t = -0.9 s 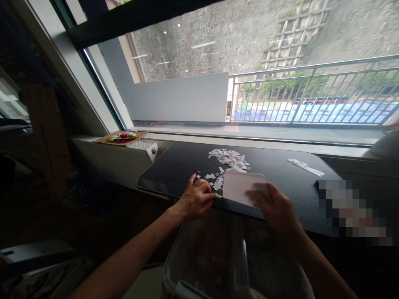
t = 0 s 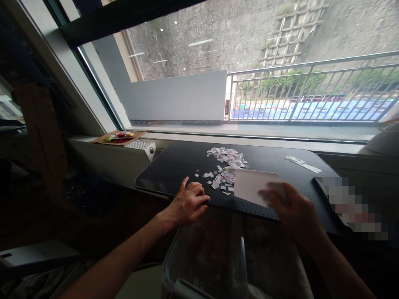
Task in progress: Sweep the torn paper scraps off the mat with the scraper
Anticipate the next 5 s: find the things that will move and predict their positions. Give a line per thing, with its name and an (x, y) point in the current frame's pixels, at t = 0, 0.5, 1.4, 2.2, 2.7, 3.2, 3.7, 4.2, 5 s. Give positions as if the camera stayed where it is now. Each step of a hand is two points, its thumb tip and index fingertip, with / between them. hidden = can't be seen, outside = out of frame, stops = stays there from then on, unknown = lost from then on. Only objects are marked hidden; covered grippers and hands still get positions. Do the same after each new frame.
white plastic scraper: (258, 187) (260, 183) (259, 190) (273, 193) (291, 204) (284, 203) (274, 189) (256, 186) (242, 180)
left hand: (206, 206)/(211, 201) (196, 180)/(199, 176) stops
right hand: (268, 191)/(266, 186) (266, 187)/(264, 182) (275, 193)/(273, 190) (287, 195)/(284, 192) (303, 203)/(299, 200) (301, 203)/(294, 200) (284, 191)/(282, 189) (265, 189)/(265, 187) (250, 184)/(248, 181)

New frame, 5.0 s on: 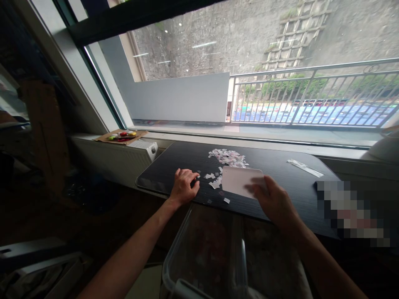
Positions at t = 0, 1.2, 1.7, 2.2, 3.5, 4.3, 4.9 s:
white plastic scraper: (243, 182) (242, 194) (230, 192) (232, 193) (235, 207) (239, 213) (250, 182)
left hand: (197, 182)/(199, 177) (196, 180)/(199, 177) (193, 185)/(196, 181) (187, 193)/(190, 189) (218, 204)/(215, 211) (219, 207)/(218, 214) (193, 189)/(197, 186)
right hand: (251, 186)/(249, 183) (253, 198)/(253, 196) (238, 194)/(238, 191) (240, 196)/(240, 193) (291, 211)/(284, 198) (264, 223)/(254, 206) (258, 187)/(256, 186)

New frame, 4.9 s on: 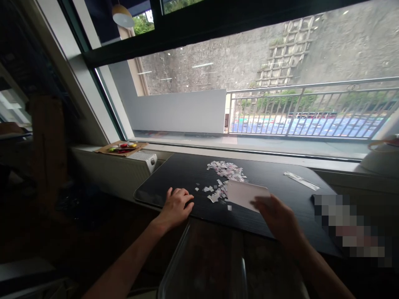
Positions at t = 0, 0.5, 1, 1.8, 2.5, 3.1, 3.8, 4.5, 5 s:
white plastic scraper: (248, 196) (242, 204) (248, 204) (253, 200) (283, 215) (284, 228) (287, 218) (243, 210) (240, 213)
right hand: (256, 201)/(255, 200) (251, 209)/(249, 207) (256, 212)/(255, 210) (266, 208)/(264, 206) (292, 225)/(292, 223) (300, 237)/(296, 236) (297, 225)/(293, 221) (250, 215)/(249, 213) (247, 217)/(246, 213)

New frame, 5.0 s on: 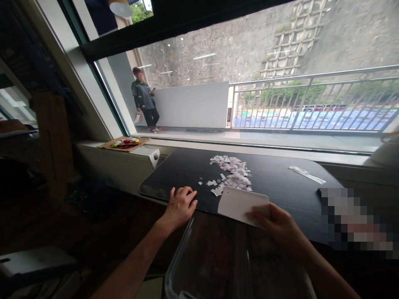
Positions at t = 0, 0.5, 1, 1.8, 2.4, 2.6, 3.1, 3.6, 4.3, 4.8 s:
white plastic scraper: (243, 206) (229, 193) (233, 184) (238, 189) (241, 193) (233, 192) (236, 192) (228, 200) (241, 203) (231, 198)
pile of torn paper scraps: (232, 174) (230, 171) (227, 166) (228, 167) (228, 170) stops
right hand: (251, 210)/(249, 206) (239, 195)/(238, 194) (241, 189)/(241, 189) (244, 194)/(244, 194) (243, 197)/(244, 198) (242, 196)/(242, 197) (241, 198)/(242, 198) (238, 200)/(238, 202) (246, 206)/(246, 205) (241, 203)/(239, 202)

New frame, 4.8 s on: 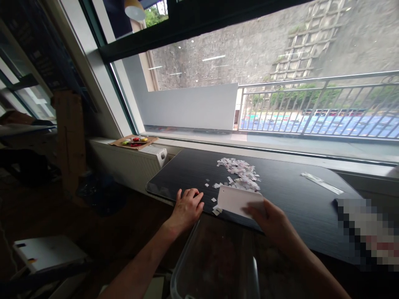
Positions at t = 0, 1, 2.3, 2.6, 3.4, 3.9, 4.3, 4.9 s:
white plastic scraper: (240, 203) (249, 202) (240, 194) (247, 196) (273, 203) (251, 195) (268, 219) (251, 203)
left hand: (201, 203)/(205, 195) (201, 203)/(205, 196) (207, 209)/(211, 205) (210, 210)/(214, 205) (213, 207)/(217, 203) (205, 206)/(209, 201) (202, 189)/(206, 187) (202, 187)/(205, 183)
right hand: (250, 208)/(249, 207) (255, 207)/(254, 205) (248, 199)/(248, 199) (257, 201)/(258, 201) (280, 210)/(282, 210) (258, 200)/(258, 200) (277, 229)/(277, 227) (258, 209)/(257, 207)

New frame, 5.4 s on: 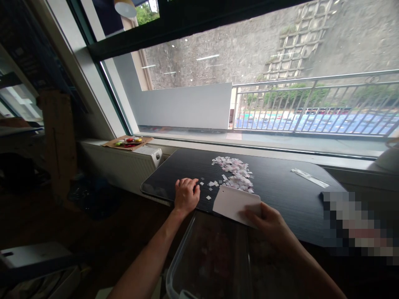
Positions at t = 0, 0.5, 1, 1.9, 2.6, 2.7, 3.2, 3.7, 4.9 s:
white plastic scraper: (236, 205) (241, 206) (251, 195) (243, 193) (226, 189) (227, 191) (262, 199) (281, 210) (295, 230)
left hand: (197, 186)/(199, 181) (197, 186)/(200, 182) (198, 191)/(202, 189) stops
right hand: (245, 208)/(243, 206) (252, 209)/(250, 208) (257, 201)/(255, 202) (252, 199)/(252, 201) (235, 194)/(233, 194) (237, 196)/(236, 197) (267, 202)/(268, 203) (286, 214)/(282, 212) (307, 231)/(302, 231)

